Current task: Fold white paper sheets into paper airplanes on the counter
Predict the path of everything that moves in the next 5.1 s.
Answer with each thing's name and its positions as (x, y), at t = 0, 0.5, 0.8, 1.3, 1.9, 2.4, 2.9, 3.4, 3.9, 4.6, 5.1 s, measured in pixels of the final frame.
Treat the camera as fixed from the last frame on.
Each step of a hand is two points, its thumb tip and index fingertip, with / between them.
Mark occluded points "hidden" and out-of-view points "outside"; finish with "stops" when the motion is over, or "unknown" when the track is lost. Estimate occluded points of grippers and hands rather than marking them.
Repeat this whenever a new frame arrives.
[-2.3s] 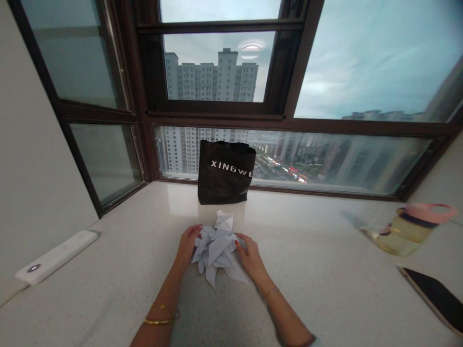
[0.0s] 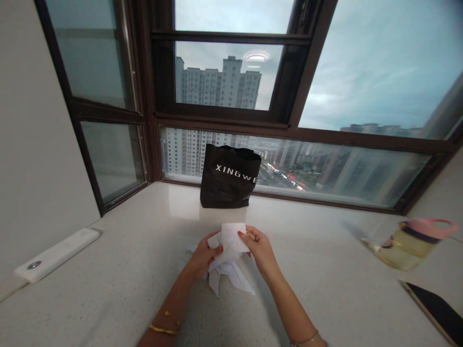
folded white paper square: (234, 238) (225, 252) (220, 244) (192, 226) (199, 226) (196, 226) (193, 226) (189, 226) (192, 226) (194, 227) (197, 228)
triangular white paper airplane: hidden hidden hidden (230, 241) (245, 234) (271, 282) stops
left hand: (227, 249)/(223, 232) (222, 245)/(226, 235) (219, 240)/(215, 225) (191, 226)/(187, 218) (192, 226)/(195, 222) unknown
right hand: (239, 234)/(236, 231) (229, 244)/(228, 240) (225, 237)/(226, 240) (229, 257)/(220, 237) (245, 233)/(244, 239) (250, 244)/(253, 231) (236, 225)/(232, 230) (214, 266)/(218, 254) (234, 240)/(226, 237) (234, 251)/(229, 249) (242, 241)/(242, 249)

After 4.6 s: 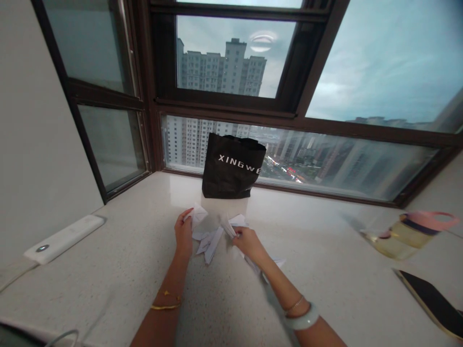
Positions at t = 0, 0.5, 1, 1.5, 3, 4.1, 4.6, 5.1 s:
folded white paper square: (198, 215) (201, 216) (204, 217) (216, 222) hidden hidden hidden hidden
folded white paper square: hidden hidden (229, 237) (245, 235) (280, 224) stops
small white origami figure: hidden hidden hidden hidden (257, 257) (256, 259) (245, 239) (240, 232)
left hand: (191, 218)/(192, 209) (195, 218)/(196, 210) (199, 220)/(200, 211) (214, 222)/(210, 208) (229, 238)/(235, 228) (226, 238)/(233, 233) (237, 241)/(237, 239) (231, 234)/(230, 227)
right hand: (236, 239)/(231, 237) (244, 230)/(244, 237) (231, 250)/(230, 244) (248, 221)/(245, 226) (285, 222)/(286, 228) (255, 256)/(257, 245) (248, 238)/(245, 240) (252, 239)/(253, 237)

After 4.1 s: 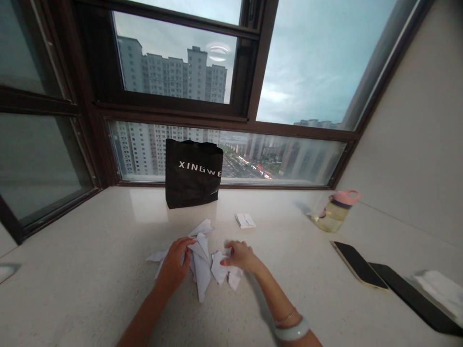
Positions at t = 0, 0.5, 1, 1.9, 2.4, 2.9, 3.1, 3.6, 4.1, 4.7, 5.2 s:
small white origami figure: (219, 267) (200, 251) (196, 245) (200, 253) (199, 254) (165, 230) (149, 227) (139, 227) (176, 240) (196, 249) hidden
small white origami figure: hidden hidden (215, 245) (205, 260) (201, 262) hidden hidden hidden hidden hidden hidden
small white origami figure: (157, 258) (157, 258) (157, 258) (157, 258) (157, 258) (157, 258) (157, 258) (158, 263) (200, 245) (200, 253) (196, 249)
triangular white paper airplane: (235, 277) (235, 277) (235, 277) (235, 277) (235, 277) (235, 277) (224, 284) (210, 287) stops
left hand: (188, 252)/(196, 244) (200, 253)/(201, 249) (193, 246)/(193, 238) (204, 255)/(203, 241) (203, 255)/(200, 237) (163, 232)/(163, 229) (147, 231)/(147, 228) (137, 232)/(134, 229) (177, 237)/(179, 232) (194, 245)/(193, 239) (195, 247)/(194, 236)
right hand: (222, 262)/(225, 249) (210, 246)/(209, 249) (214, 246)/(217, 243) (209, 248)/(212, 239) (208, 251)/(208, 251) (231, 257)/(231, 247) (229, 283)/(228, 268) (167, 262)/(173, 252) (208, 241)/(209, 233) (205, 247)/(202, 245) (202, 249)/(199, 246)

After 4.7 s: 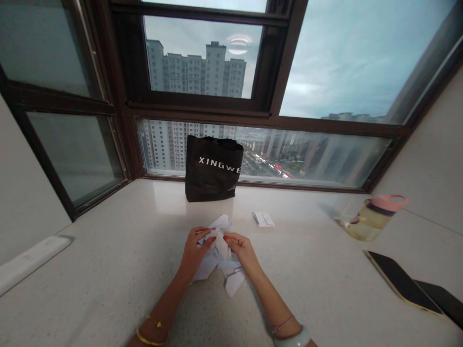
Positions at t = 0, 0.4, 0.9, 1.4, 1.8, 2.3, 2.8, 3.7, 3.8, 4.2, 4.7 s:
small white origami figure: (221, 245) (217, 240) (214, 246) (217, 242) (256, 235) (267, 235) (271, 233) stops
triangular white paper airplane: (233, 278) (233, 278) (233, 278) (233, 278) (233, 278) (233, 278) (233, 278) (194, 230) (192, 229) (204, 236) hidden
triangular white paper airplane: (215, 241) (215, 241) (215, 241) (215, 241) (215, 241) (215, 241) (215, 241) (215, 236) (212, 236) (237, 222) (210, 246)
left hand: (213, 237)/(212, 232) (215, 239)/(213, 229) (207, 232)/(218, 255) (214, 236)/(221, 253) (209, 238)/(216, 235) (206, 235)/(214, 236) (203, 234)/(210, 236) (197, 231)/(188, 220) (195, 231)/(184, 220) (201, 233)/(196, 223) (204, 231)/(208, 229)
right hand: (225, 240)/(221, 238) (222, 241)/(218, 239) (219, 245)/(217, 244) (217, 246)/(220, 245) (256, 232)/(260, 236) (270, 233)/(273, 235) (244, 257)/(246, 248) (213, 242)/(219, 229) (210, 246)/(216, 231) (236, 230)/(228, 226) (224, 256)/(214, 233)

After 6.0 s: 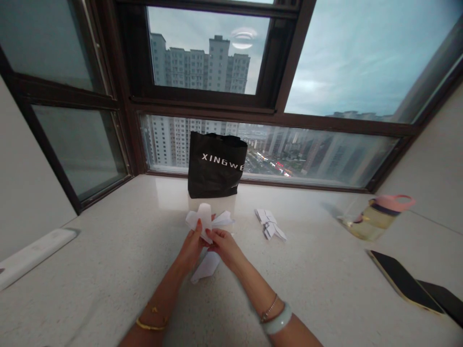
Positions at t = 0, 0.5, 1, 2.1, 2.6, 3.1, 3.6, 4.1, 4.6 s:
triangular white paper airplane: (194, 221) (179, 219) (181, 216) (201, 224) (203, 224) hidden hidden hidden hidden
triangular white paper airplane: (205, 222) (182, 217) (185, 216) hidden hidden hidden hidden hidden hidden
triangular white paper airplane: (223, 220) (216, 220) (220, 220) (218, 231) (217, 232) (214, 233) (244, 262) (283, 250) (279, 248)
left hand: (203, 221)/(214, 218) (189, 217)/(196, 217) (184, 216)/(196, 216) (209, 228)/(222, 232) (210, 230)/(224, 233) (216, 233)/(224, 245) (242, 271)/(236, 284) (209, 233)/(214, 235) (200, 243)/(191, 240)
right hand: (209, 230)/(207, 236) (201, 227)/(203, 221) (222, 228)/(220, 219) (224, 234)/(224, 222) (220, 240)/(220, 222) (219, 241)/(217, 224) (242, 262)/(240, 259) (292, 246)/(299, 255) (284, 237)/(284, 226)

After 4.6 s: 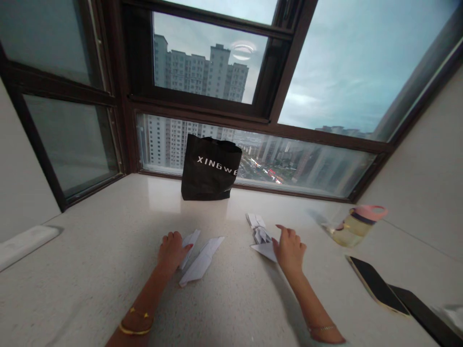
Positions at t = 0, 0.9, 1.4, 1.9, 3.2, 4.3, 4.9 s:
long trapezoid folded white paper: (190, 245) (196, 234) (207, 250) hidden hidden hidden hidden
long trapezoid folded white paper: hidden (222, 235) (213, 252) (217, 245) (212, 241) (209, 250) (192, 229)
long trapezoid folded white paper: (202, 261) (202, 261) (202, 261) (202, 261) (202, 261) (202, 261) (210, 271)
left hand: (189, 244)/(181, 241) (196, 230)/(193, 223) (209, 237)/(211, 231) (216, 249)/(216, 235) (213, 242)/(207, 237) (212, 238)/(217, 247) (181, 218)/(188, 229)
right hand: (271, 240)/(271, 229) (235, 221)/(236, 217) (217, 230)/(223, 216) (231, 224)/(236, 216) (217, 231)/(221, 225) (211, 237)/(213, 241) (218, 282)/(222, 270)

